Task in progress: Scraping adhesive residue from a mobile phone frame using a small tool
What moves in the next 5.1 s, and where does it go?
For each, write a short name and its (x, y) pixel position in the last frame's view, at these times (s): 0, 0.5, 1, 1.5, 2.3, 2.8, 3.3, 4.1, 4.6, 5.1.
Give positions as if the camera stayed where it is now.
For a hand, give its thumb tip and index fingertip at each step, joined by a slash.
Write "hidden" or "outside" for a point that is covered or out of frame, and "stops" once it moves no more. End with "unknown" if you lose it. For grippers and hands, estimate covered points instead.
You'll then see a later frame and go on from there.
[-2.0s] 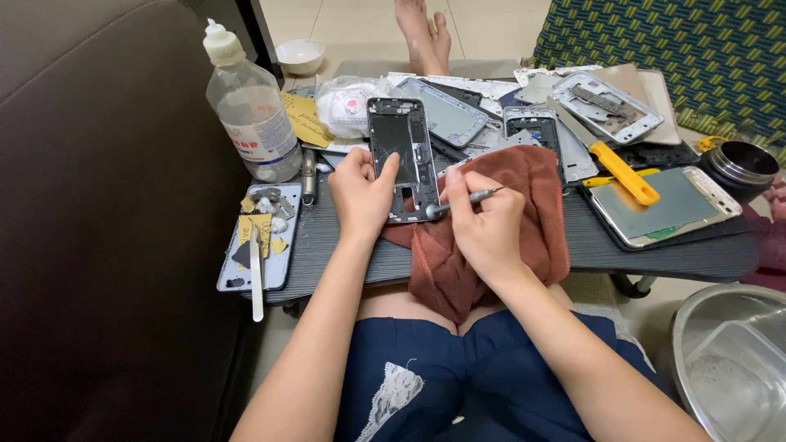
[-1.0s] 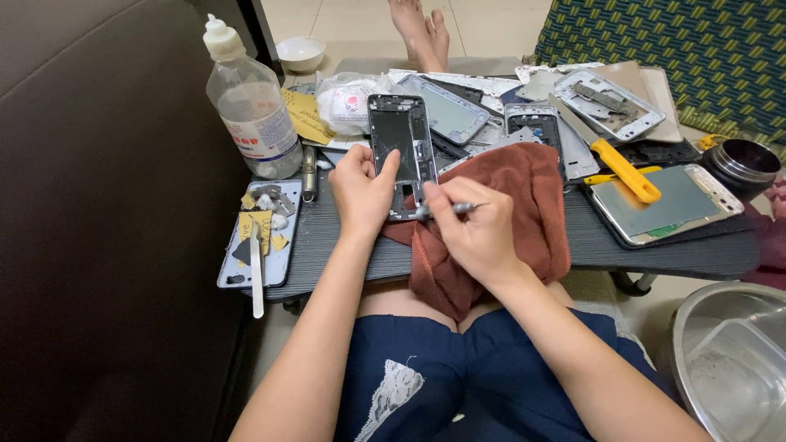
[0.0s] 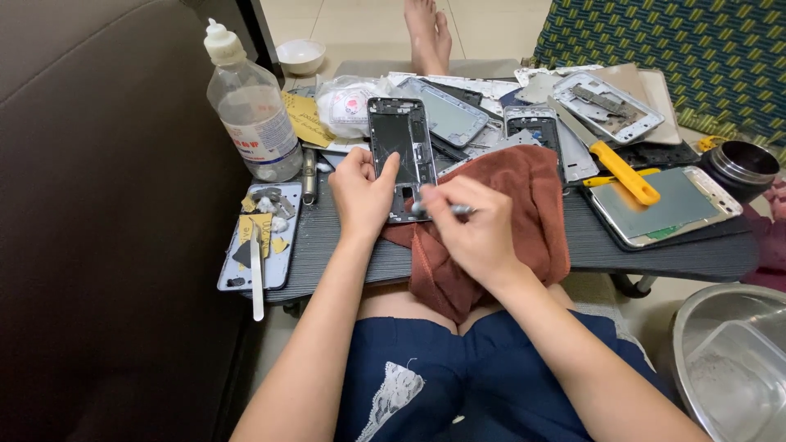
small metal screwdriver: (447, 210) (448, 213) (460, 202) (445, 214) (455, 205) (458, 202) (447, 212) (456, 203) (463, 199) (448, 211)
right hand: (420, 189)/(421, 214) (418, 192)/(419, 216) (434, 175)/(433, 203) (416, 191)/(421, 220) (429, 178)/(432, 211) (434, 174)/(435, 208) (419, 189)/(426, 220) (430, 174)/(433, 209) (441, 171)/(439, 205) (422, 187)/(428, 219)

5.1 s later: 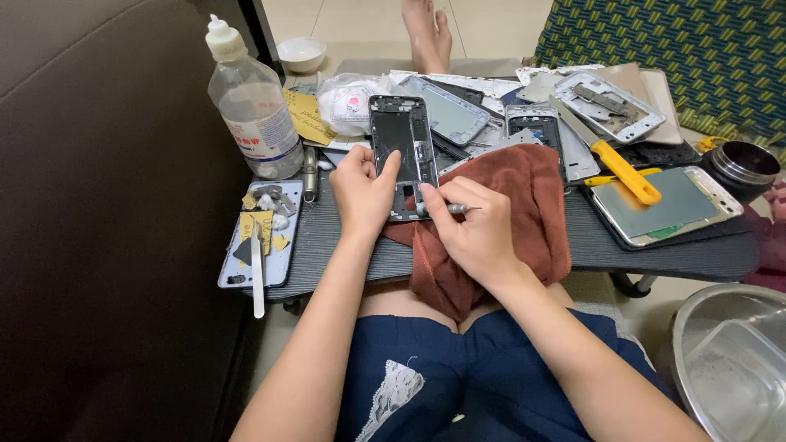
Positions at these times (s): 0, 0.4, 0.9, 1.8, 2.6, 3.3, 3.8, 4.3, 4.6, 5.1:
small metal screwdriver: (450, 209) (452, 206) (465, 199) (462, 200) (462, 198) (462, 197) (456, 193) (458, 195) (453, 194) (449, 194)
right hand: (424, 185)/(430, 217) (425, 181)/(429, 214) (442, 170)/(442, 204) (438, 172)/(438, 206) (437, 171)/(437, 205) (438, 170)/(437, 202) (429, 175)/(434, 190) (428, 176)/(433, 197) (427, 178)/(432, 192) (421, 189)/(424, 196)

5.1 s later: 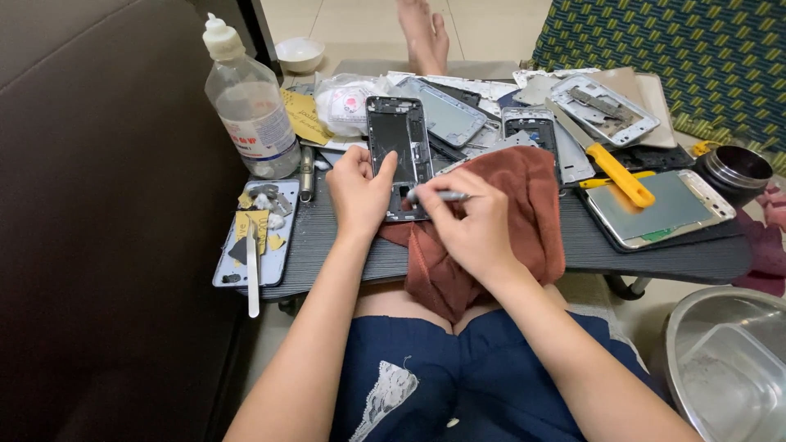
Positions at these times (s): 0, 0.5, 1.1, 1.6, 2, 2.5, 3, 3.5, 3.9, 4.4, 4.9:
small metal screwdriver: (446, 195) (446, 200) (478, 177) (487, 155) (493, 155) (469, 208) (484, 207) (498, 183) (460, 212) (455, 212) (444, 219)
left hand: (387, 157)/(378, 168) (366, 145)/(375, 178) (366, 143)/(374, 178) (367, 142)/(376, 180) (411, 169)/(384, 175) (408, 170)/(386, 173) (407, 169)/(385, 172) (393, 153)/(380, 158) stops
right hand: (418, 190)/(421, 197) (425, 189)/(422, 201) (457, 168)/(446, 167) (484, 166)/(517, 112) (469, 157)/(482, 155) (439, 173)/(432, 195) (510, 161)/(459, 172) (463, 169)/(463, 167) (434, 204)/(436, 228) (441, 201)/(459, 235) (427, 218)/(451, 244)

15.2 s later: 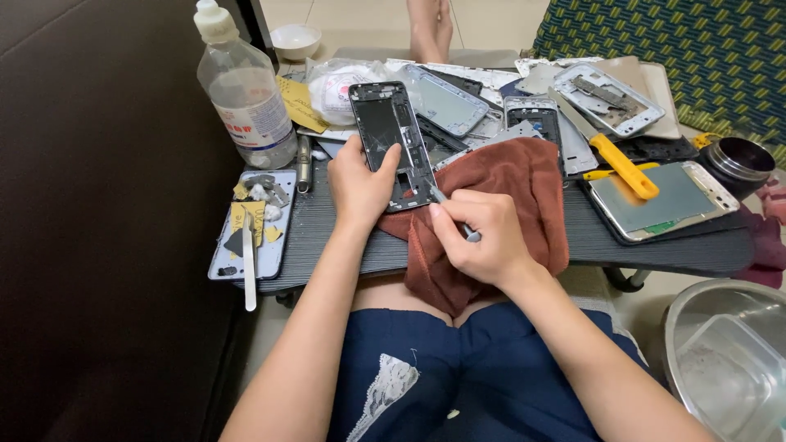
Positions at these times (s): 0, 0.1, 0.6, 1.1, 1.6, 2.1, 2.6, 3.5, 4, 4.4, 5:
right hand: (431, 205)/(464, 244) (427, 207)/(459, 241) (427, 201)/(459, 241) (426, 201)/(458, 239) (432, 201)/(466, 243) (430, 198)/(462, 240) (431, 202)/(463, 243) (418, 220)/(443, 234) (421, 215)/(446, 240) (422, 211)/(441, 235) (423, 209)/(448, 237)

